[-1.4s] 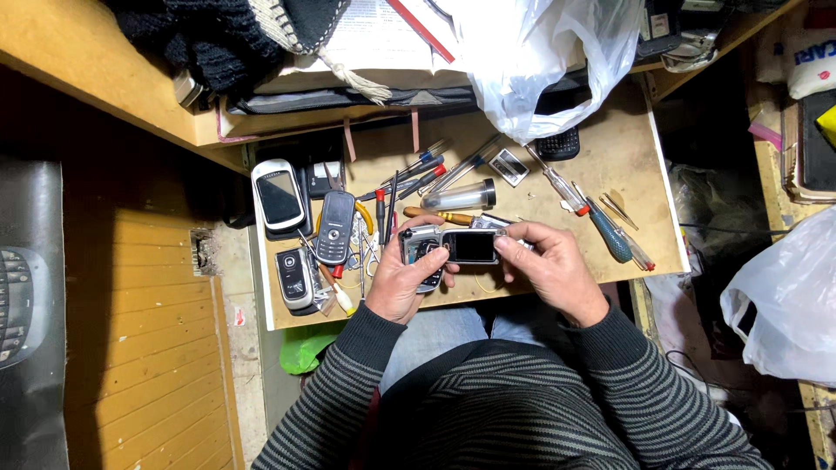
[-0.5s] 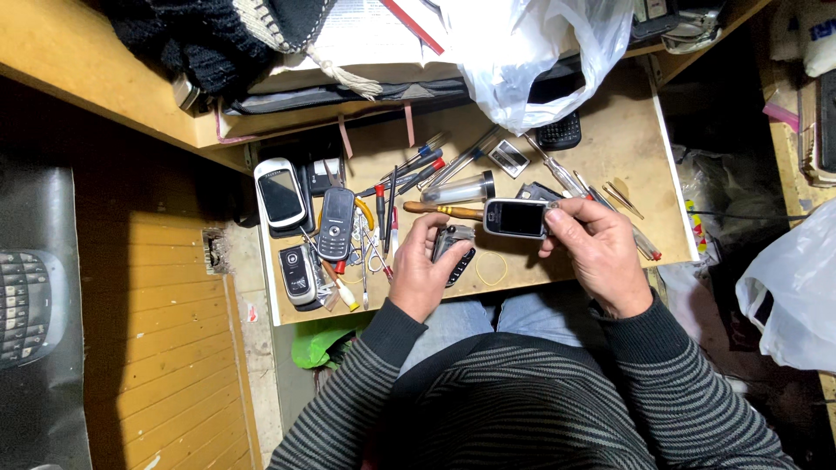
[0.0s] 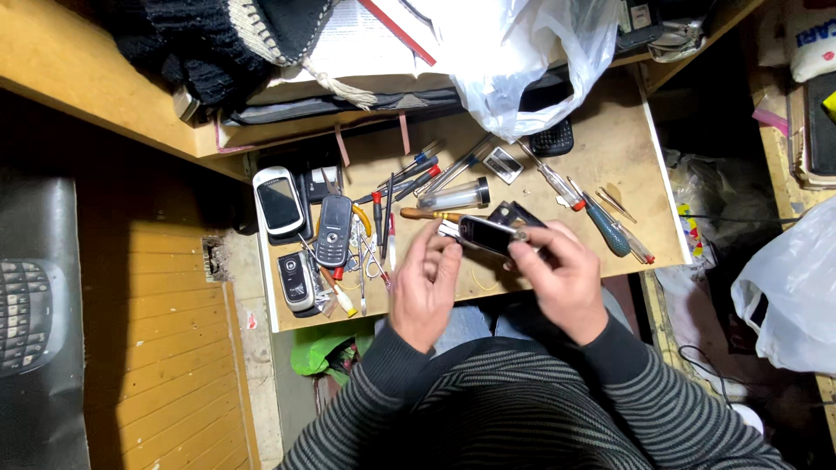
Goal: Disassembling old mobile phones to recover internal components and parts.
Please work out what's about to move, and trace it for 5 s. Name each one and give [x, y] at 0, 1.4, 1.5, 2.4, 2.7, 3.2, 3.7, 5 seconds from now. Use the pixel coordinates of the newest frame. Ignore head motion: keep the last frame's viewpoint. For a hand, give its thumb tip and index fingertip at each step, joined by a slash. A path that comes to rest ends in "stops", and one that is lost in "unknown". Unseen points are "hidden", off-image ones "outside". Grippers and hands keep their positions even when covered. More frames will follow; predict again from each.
flip phone screen half: [490, 236] [438, 243] [435, 244] [434, 281] [439, 282] [440, 279] [449, 257] [459, 266]
dark phone outer cover: [517, 217] [456, 261] [466, 250] hidden hidden hidden hidden hidden
left hand: [455, 252]/[442, 223] [409, 236]/[440, 220] [407, 234]/[437, 218] [380, 220]/[466, 254] [384, 221]/[465, 246] [386, 219]/[457, 233] [434, 268]/[463, 234] [455, 271]/[459, 254]
right hand: [518, 247]/[519, 237] [470, 287]/[474, 250] [480, 282]/[482, 244] [458, 282]/[434, 268] [461, 290]/[434, 275] [460, 296]/[439, 273] [471, 270]/[455, 248] [469, 270]/[459, 261]

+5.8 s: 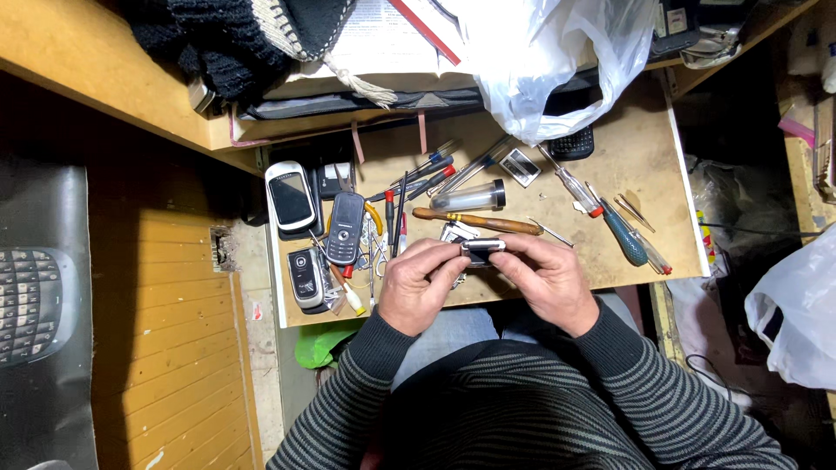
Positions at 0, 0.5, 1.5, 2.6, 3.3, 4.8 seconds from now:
flip phone screen half: [482, 248] [477, 263] [508, 240] [496, 249] [483, 251] [491, 286]
silver keypad frame: [458, 234] [458, 234] [458, 234] [458, 234] [458, 260] [453, 253]
left hand: [463, 259]/[467, 252] [463, 257]/[470, 238] [471, 271]/[449, 250] [451, 257]/[433, 242] [456, 262]/[438, 241] [429, 237]/[448, 227]
right hand: [496, 255]/[490, 242] [480, 288]/[474, 246] [520, 244]/[516, 229] [506, 256]/[503, 245] [492, 256]/[488, 250] [468, 269]/[467, 240]

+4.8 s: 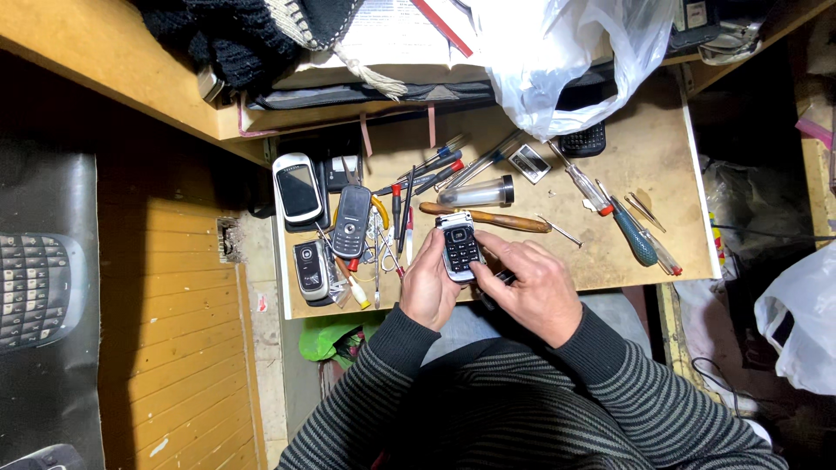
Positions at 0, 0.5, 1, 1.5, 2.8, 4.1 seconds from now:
flip phone screen half: [498, 282] [503, 277] hidden hidden [501, 259] hidden
black phone keypad: [461, 248] [461, 250] [467, 251] [466, 255] [446, 263] [499, 245]
silver keypad frame: [460, 248] [459, 248] [466, 250] [464, 254] [445, 259] [496, 242]
left hand: [435, 231]/[455, 223] [439, 232]/[457, 222] [442, 234]/[462, 216] [433, 232]/[462, 217] [419, 235]/[452, 228] [412, 229]/[438, 211]
right hand: [474, 265]/[474, 236] [467, 271]/[477, 227] [455, 279]/[488, 241] [457, 287]/[486, 247] [503, 250]/[506, 245] [495, 266]/[510, 225]

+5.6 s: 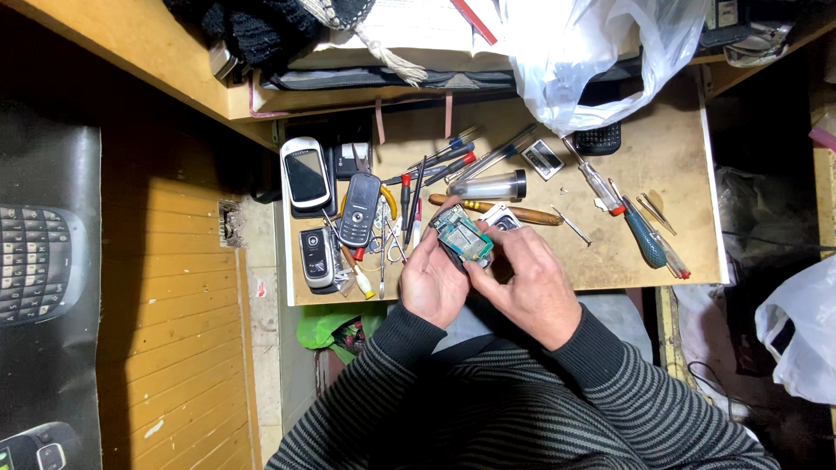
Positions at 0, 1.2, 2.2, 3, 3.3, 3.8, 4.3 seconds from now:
black phone keypad: [507, 223] [507, 223] [507, 223] [515, 232] [514, 237] [513, 239] [509, 243]
silver keypad frame: [503, 221] [503, 221] [503, 221] [514, 229] [513, 235] [512, 236] [508, 241]
phone base with green circuit board: [462, 238] [460, 237] [448, 233] [446, 232] [444, 233] stops
left hand: [433, 228]/[453, 198] [427, 224]/[461, 199] [430, 221]/[450, 209] [413, 218]/[451, 209] stops
right hand: [467, 266]/[489, 234] [466, 269]/[488, 242] [520, 253]/[541, 228] [510, 258]/[538, 229] [510, 262]/[533, 230] [507, 254]/[530, 231] [503, 249]/[520, 228]

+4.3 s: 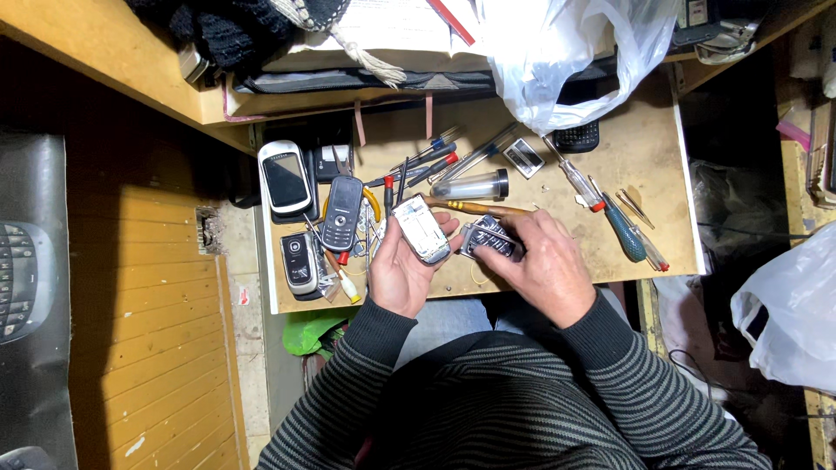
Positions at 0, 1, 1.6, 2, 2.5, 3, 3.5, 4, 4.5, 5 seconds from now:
black phone keypad: [491, 243] [481, 251] [479, 256] [476, 255] [474, 261] [479, 254] [504, 235] [473, 252] [473, 253] [550, 206]
silver keypad frame: [490, 242] [481, 251] [480, 257] [477, 257] [475, 262] [480, 254] [468, 249] [471, 252] [471, 252] [550, 203]
left hand: [391, 216]/[427, 206] [454, 240]/[438, 219] [451, 236]/[436, 213] [447, 234]/[433, 210] [445, 235]/[435, 209] [444, 237]/[435, 217] [440, 236]/[430, 219] [446, 235]/[436, 222] [442, 235]/[433, 221] [430, 225]/[424, 216]
right hand: [486, 248]/[503, 227] [487, 249]/[490, 239] [494, 234]/[469, 241] [495, 242]/[469, 247] [492, 252]/[467, 255] [493, 243]/[459, 244] [514, 233]/[505, 223] [480, 251]/[486, 241] [480, 253]/[475, 251] [564, 210]/[556, 204]

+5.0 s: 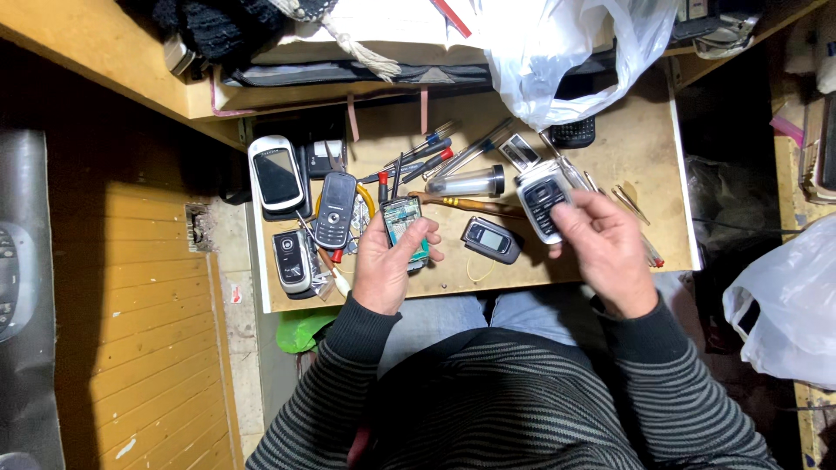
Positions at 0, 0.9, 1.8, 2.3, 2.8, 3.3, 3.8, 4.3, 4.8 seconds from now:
flip phone screen half: [491, 239] [491, 239] [491, 239] [491, 239] [491, 239] [489, 237] [507, 240] [507, 230] [499, 247]
black phone keypad: [546, 204] [482, 249] [482, 245] [477, 241] [513, 237] hidden hidden hidden hidden
silver keypad frame: [546, 201] [479, 247] [480, 242] [469, 231] [463, 228] [437, 214] [440, 215] [450, 223] [453, 218]
phone base with green circuit board: [405, 231] [432, 247] [433, 248] [427, 245] [422, 243] [392, 232] [397, 234] [413, 239] [409, 236]
left hand: [425, 223]/[418, 215] [463, 249]/[449, 228] [464, 246]/[449, 221] [456, 236]/[441, 213] [444, 235]/[433, 211] [414, 218]/[398, 203] [417, 219]/[401, 206] [435, 228]/[422, 210] [431, 225]/[416, 207]
right hand: [559, 208]/[552, 201] [484, 261]/[487, 230] [479, 271]/[491, 225] [497, 263]/[494, 252] [537, 231]/[538, 210] [501, 264]/[510, 230] [508, 265]/[520, 228] [504, 254]/[518, 217] [500, 269]/[509, 232]

